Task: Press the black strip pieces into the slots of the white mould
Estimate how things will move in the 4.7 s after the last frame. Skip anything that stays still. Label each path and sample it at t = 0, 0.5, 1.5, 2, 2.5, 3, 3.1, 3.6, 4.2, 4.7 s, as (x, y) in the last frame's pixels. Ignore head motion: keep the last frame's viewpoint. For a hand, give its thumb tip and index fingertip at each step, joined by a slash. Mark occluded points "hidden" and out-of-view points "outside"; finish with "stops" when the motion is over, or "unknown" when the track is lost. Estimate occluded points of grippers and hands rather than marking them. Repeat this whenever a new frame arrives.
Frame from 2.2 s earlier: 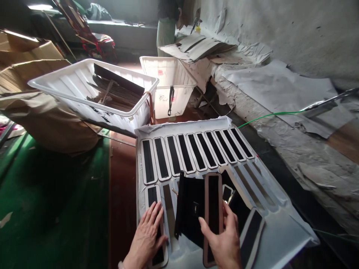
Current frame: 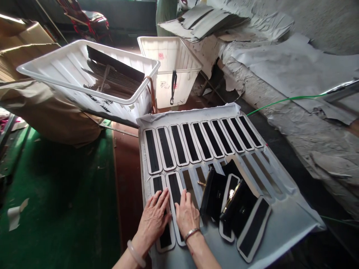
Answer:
black strip piece with white rim: (251, 226) (251, 226) (239, 212) (233, 204) (207, 202) (205, 199) (210, 202) (198, 196) (192, 197) (197, 201)
left hand: (166, 210)/(170, 193) (172, 210)/(174, 193) (172, 209)/(185, 200) (175, 208)/(187, 198) (177, 208)/(185, 197) (186, 204)/(187, 196) (187, 201)/(187, 196) (185, 189)/(187, 185) stops
right hand: (180, 203)/(184, 191) (191, 207)/(190, 191) unknown

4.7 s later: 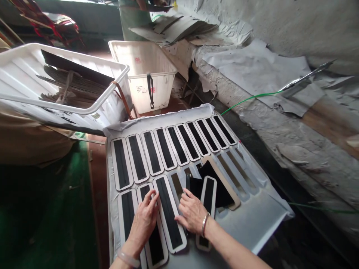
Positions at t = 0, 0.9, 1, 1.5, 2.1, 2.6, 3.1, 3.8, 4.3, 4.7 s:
black strip piece with white rim: (206, 209) (244, 194) (243, 192) (246, 196) (248, 200) (236, 202) (204, 197) (188, 200) stops
left hand: (153, 206)/(158, 194) (162, 215)/(160, 196) (162, 215)/(160, 196) (158, 216)/(159, 199) (167, 219)/(160, 195) (166, 220)/(168, 197) (166, 218)/(171, 196) (169, 215)/(173, 196) (168, 215)/(175, 193) (170, 214)/(176, 193)
right hand: (175, 220)/(179, 211) (224, 200)/(224, 189) (229, 199)/(231, 189) (238, 195)/(247, 197) (239, 192)/(254, 196) (222, 205)/(239, 190) (193, 200)/(214, 192) (186, 208)/(194, 192) (182, 206)/(189, 189) (183, 202)/(188, 189)

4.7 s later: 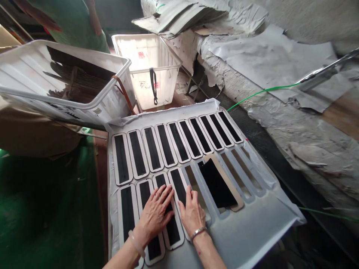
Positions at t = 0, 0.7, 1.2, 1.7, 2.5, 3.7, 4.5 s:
black strip piece with white rim: (183, 200) (197, 195) stops
black strip piece with beige-backed rim: (220, 184) (220, 184) (217, 179) (215, 175) (225, 225) (226, 208) (209, 193)
left hand: (169, 211)/(175, 191) (173, 205)/(176, 190) unknown
right hand: (183, 200)/(188, 187) (212, 190)/(216, 179) unknown

